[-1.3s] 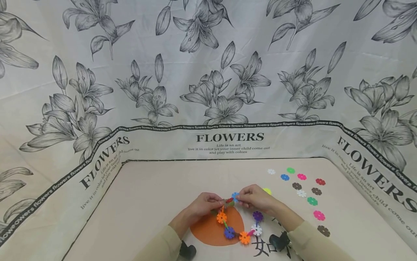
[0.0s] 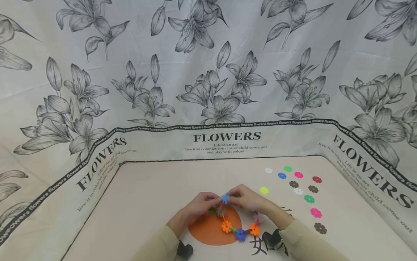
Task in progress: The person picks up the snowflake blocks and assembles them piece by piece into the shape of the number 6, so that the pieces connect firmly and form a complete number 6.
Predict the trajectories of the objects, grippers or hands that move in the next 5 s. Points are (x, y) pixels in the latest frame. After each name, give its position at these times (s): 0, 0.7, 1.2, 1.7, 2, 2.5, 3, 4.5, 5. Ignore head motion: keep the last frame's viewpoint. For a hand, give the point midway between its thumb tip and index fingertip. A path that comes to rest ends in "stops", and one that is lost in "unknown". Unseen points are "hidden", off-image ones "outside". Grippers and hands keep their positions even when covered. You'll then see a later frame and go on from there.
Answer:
brown snowflake block: (294, 184) (294, 184) (294, 184) (293, 184) (292, 184) (276, 187) (252, 191) (230, 200) (229, 202)
right hand: (231, 200) (252, 192) (289, 182) (301, 182) (298, 183) (281, 186) (259, 192) (238, 201) (237, 203)

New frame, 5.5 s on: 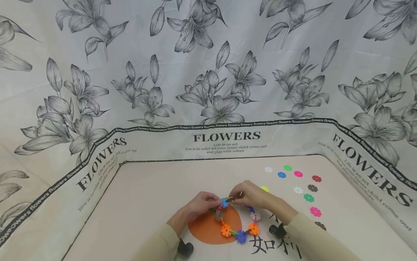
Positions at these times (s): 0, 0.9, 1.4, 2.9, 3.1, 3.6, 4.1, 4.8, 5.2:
white snowflake block: (298, 190) (298, 190) (296, 190) (241, 193) (237, 194) (233, 195) stops
right hand: (237, 200) (303, 190) (304, 189) (248, 191) (244, 191) (240, 192) (238, 194) (259, 186) (284, 174)

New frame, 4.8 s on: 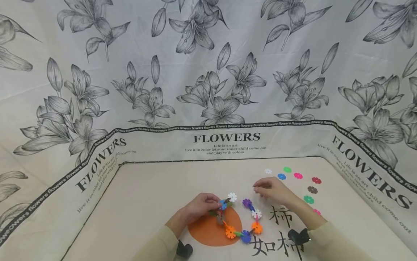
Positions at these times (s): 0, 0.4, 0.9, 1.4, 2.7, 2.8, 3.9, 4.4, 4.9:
light blue snowflake block: (223, 205) (222, 205) (222, 206) (223, 206) (222, 206) (222, 209) (218, 216) stops
brown snowflake block: (227, 201) (227, 201) (227, 201) (227, 202) (226, 202) (225, 203) (220, 208) stops
white snowflake block: (232, 197) (231, 198) (231, 198) (232, 198) (231, 198) (230, 200) (224, 203) stops
blue snowflake block: (281, 176) (281, 176) (281, 176) (276, 180) (238, 197) (237, 198) (229, 201) (233, 202) (233, 202)
right hand: (260, 187) (284, 176) (289, 175) (283, 181) (246, 200) (245, 200) (241, 198) (247, 204) (247, 205)

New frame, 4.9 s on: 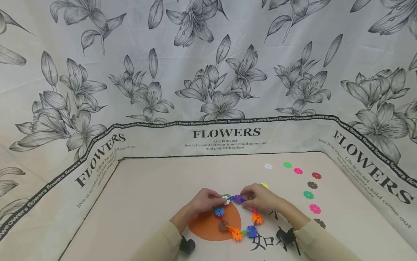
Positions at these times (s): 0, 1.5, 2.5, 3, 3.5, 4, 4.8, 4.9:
left hand: (231, 201) (231, 202) (231, 203) (231, 204) (221, 203) (221, 205) (223, 209) (223, 209)
right hand: (247, 200) (247, 201) (245, 202) (245, 202) (276, 189) (316, 191) (315, 197) (317, 200)

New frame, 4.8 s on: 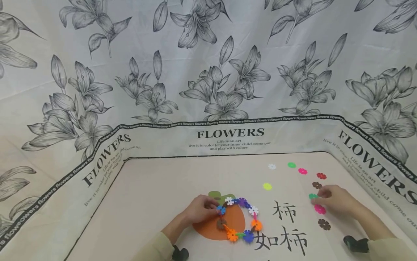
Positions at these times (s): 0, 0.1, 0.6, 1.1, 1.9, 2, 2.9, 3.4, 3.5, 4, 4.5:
pink snowflake block: (320, 209) (320, 209) (319, 209) (274, 194) (225, 193) (223, 192) (218, 197) stops
right hand: (320, 198) (321, 201) (323, 210) (276, 195) (231, 191) (229, 190) (224, 197) (226, 202) stops

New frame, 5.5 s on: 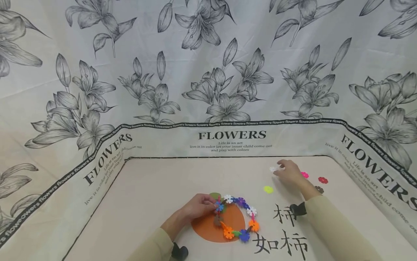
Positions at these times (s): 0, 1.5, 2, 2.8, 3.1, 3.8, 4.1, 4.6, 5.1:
white snowflake block: (274, 170) (243, 181) (223, 189) (219, 193) stops
right hand: (282, 167) (250, 178) (230, 186) (227, 190) (227, 190) (226, 192) (236, 187) (282, 181) (324, 182)

